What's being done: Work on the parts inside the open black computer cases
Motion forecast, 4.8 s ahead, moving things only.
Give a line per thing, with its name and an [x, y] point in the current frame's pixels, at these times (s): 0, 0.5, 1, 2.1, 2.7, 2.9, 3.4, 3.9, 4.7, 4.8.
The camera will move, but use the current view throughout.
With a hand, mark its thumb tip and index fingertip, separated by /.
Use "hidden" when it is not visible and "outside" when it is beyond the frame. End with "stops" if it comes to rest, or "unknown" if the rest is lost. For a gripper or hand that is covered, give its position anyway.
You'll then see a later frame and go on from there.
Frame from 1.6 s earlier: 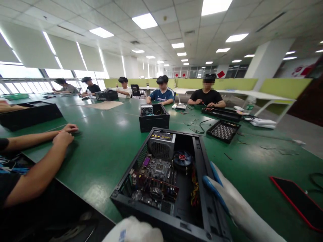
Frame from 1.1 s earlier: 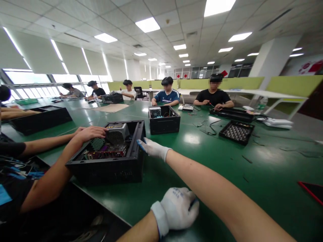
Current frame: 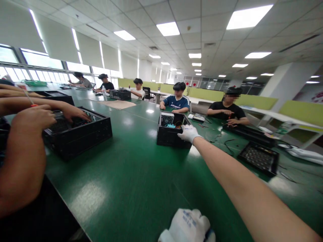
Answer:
black computer case with green motherboard: [174, 130] [188, 156] [250, 230] outside outside stops
CPU cooler with light blue fan: [171, 126] [171, 126] [171, 126] [200, 212] [219, 222] [210, 216] [234, 206] [225, 197] [221, 193] [221, 193]
left hand: [213, 239]/[206, 231] [212, 236]/[204, 230] outside unknown
right hand: [180, 133]/[181, 129] [195, 166]/[200, 160] outside outside outside outside outside [255, 225]/[252, 216] [269, 233]/[264, 224] [269, 239]/[272, 230]

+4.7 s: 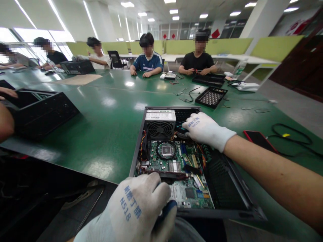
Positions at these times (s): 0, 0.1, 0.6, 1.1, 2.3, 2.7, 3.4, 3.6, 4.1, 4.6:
CPU cooler with light blue fan: [184, 130] [184, 130] [190, 132] [194, 132] stops
left hand: [167, 201]/[165, 204] [168, 202]/[166, 203] [177, 175]/[176, 167] [169, 155]/[171, 146] [168, 152]/[168, 146] stops
right hand: [187, 133]/[188, 131] [185, 135]/[189, 132] [184, 140]/[188, 133] [186, 139]/[190, 132] [187, 140]/[191, 135] stops

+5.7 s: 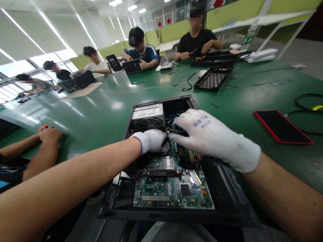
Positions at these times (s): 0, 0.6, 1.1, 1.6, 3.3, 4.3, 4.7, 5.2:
black computer case with silver heatsink: [132, 67] [132, 67] [132, 67] [132, 67] [132, 67] [116, 90] [117, 102] [137, 126]
left hand: [163, 149]/[164, 142] [163, 149]/[165, 142] [163, 150]/[165, 141] [163, 153]/[166, 141] [125, 161]/[128, 163] [123, 159]/[125, 160] [122, 158]/[124, 161] [113, 156]/[116, 161]
right hand: [171, 136]/[179, 129] [171, 136]/[179, 128] [171, 136]/[179, 128] [170, 135]/[176, 126] [111, 126]/[120, 112] [132, 91]/[134, 85] [134, 104]/[142, 99] [153, 145]/[164, 140]

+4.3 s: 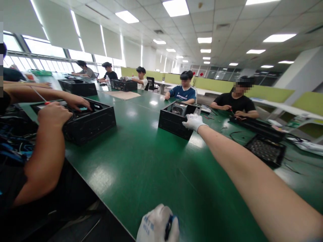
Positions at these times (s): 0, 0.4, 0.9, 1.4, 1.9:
black computer case with silver heatsink: [178, 119] [195, 141] [263, 214] outside outside
left hand: [170, 216]/[170, 218] [172, 216]/[171, 221] [198, 233]/[193, 240] outside outside
right hand: [184, 123]/[186, 118] [196, 144]/[202, 140] outside unknown

